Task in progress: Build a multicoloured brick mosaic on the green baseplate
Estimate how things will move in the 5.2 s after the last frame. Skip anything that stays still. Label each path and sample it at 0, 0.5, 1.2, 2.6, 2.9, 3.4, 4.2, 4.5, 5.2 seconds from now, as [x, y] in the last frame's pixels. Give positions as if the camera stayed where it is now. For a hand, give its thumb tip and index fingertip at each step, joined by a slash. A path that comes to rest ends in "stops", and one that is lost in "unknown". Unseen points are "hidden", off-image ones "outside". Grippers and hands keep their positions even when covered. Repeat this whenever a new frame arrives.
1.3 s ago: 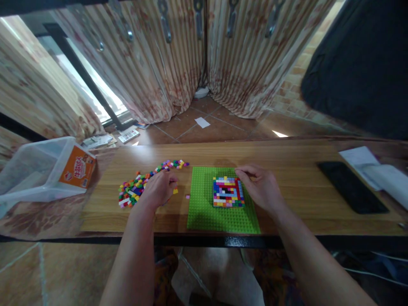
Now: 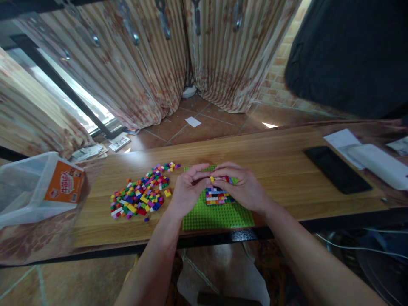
yellow square brick: [212, 179] [221, 174] [217, 176] stops
yellow brick: [168, 193] [168, 193] [168, 193] [168, 193] [168, 193] [178, 188] [200, 176] [206, 175] [219, 171]
small orange brick: hidden hidden hidden hidden hidden hidden [196, 175] [205, 181] [199, 175]
left hand: [214, 181]/[211, 167] [211, 179]/[208, 165] [207, 179]/[208, 172] [176, 178]/[179, 176] [164, 198]/[170, 194] [164, 192]/[167, 188] [201, 179]/[200, 176] [210, 183]/[207, 181] [202, 177]/[201, 175]
right hand: [213, 182]/[210, 180] [222, 176]/[220, 175] [220, 178]/[218, 178] [234, 174]/[232, 169] unknown

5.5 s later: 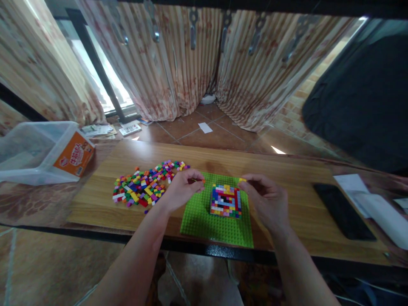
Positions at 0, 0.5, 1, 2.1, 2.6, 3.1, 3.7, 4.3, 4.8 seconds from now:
yellow brick: [242, 180] [244, 181] [239, 182] [236, 186] [236, 187] [238, 185] [232, 183] [200, 192] [176, 199]
left hand: [204, 184]/[204, 184] [185, 177]/[188, 178] [222, 188]/[226, 191] [223, 183]/[225, 182] [227, 187]/[228, 186] [229, 187]/[230, 187] [183, 167]/[188, 168] [166, 187]/[173, 183] [171, 183]/[176, 185]
right hand: [241, 184]/[243, 180] [243, 183]/[242, 181] [238, 184]/[236, 182] [239, 187]/[234, 186] [240, 189]/[236, 191] [241, 187]/[238, 188] [235, 186]/[235, 183] [181, 204]/[177, 209] [180, 200]/[175, 204]

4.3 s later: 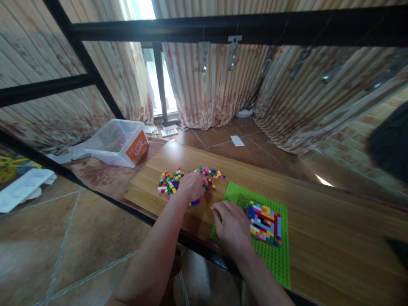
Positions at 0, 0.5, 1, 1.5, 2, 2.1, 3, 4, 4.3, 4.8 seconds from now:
yellow brick: [238, 204] [212, 204] stops
small green brick: hidden hidden [252, 193] [280, 203] [260, 202] [259, 203] hidden [263, 202] [261, 201] [259, 200]
left hand: [201, 189]/[208, 188] [208, 187]/[211, 190] [254, 199]/[253, 199] [252, 199]/[260, 200] [251, 199]/[255, 201] [250, 199]/[254, 201] [251, 199]/[255, 201] [258, 203]/[264, 206] stops
right hand: [216, 210]/[211, 214] [217, 205]/[212, 208] [254, 197]/[251, 193] [282, 206]/[277, 203] [267, 205]/[259, 203] [266, 205]/[259, 204] [265, 206]/[259, 204] [267, 199]/[258, 200] [263, 200]/[256, 201] [261, 201]/[256, 201]

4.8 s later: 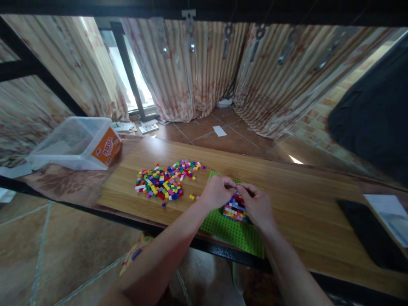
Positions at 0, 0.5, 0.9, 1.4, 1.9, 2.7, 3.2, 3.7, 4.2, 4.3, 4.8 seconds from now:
tiny yellow brick: [194, 178] [204, 180] [213, 181] [226, 183] hidden hidden hidden [230, 184] [230, 184] [230, 184] hidden
small red brick: hidden hidden hidden hidden hidden hidden hidden [188, 175] [218, 179] [223, 180] [228, 184]
left hand: [235, 190]/[239, 191] [194, 178]/[201, 176] [196, 176]/[201, 179] [224, 183]/[230, 184] [228, 184]/[233, 186] [227, 186]/[234, 186] [223, 184]/[228, 187] [186, 177]/[192, 177] [216, 179]/[220, 181] [220, 182]/[225, 183] [226, 185]/[231, 186]
right hand: [237, 185]/[234, 187] [243, 182]/[235, 186] [244, 179]/[235, 184] [243, 178]/[234, 183] [237, 181]/[231, 185] [233, 184]/[229, 185] [235, 182]/[230, 186] stops

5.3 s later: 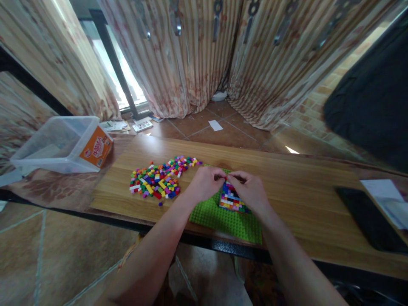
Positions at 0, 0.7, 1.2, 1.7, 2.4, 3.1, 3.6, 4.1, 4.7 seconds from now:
small light purple brick: hidden hidden hidden hidden [222, 175] [228, 182] [233, 184] hidden hidden
left hand: [222, 179]/[229, 182] [221, 180]/[229, 181] [184, 167]/[185, 173] [181, 177]/[181, 176] [222, 178]/[222, 180] [228, 182]/[230, 184] [233, 184]/[235, 188] [232, 183]/[238, 178] [229, 179]/[233, 175]
right hand: [228, 176]/[225, 178] [229, 178]/[225, 179] [235, 172]/[229, 179] [234, 175]/[229, 181] [227, 179]/[226, 176] [241, 176]/[240, 177] stops

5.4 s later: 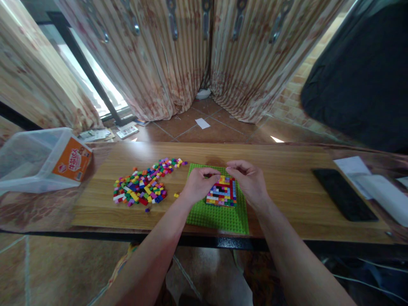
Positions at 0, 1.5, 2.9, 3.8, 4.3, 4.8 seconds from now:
left hand: [220, 177]/[223, 177] [215, 177]/[219, 177] [217, 180]/[221, 178] [217, 174]/[220, 180] [186, 164]/[192, 160] [191, 163]/[195, 163]
right hand: [227, 169]/[226, 166] [217, 178]/[214, 178] [215, 179]/[217, 175] [225, 166]/[223, 166] [227, 165]/[227, 165] [227, 162]/[226, 163]

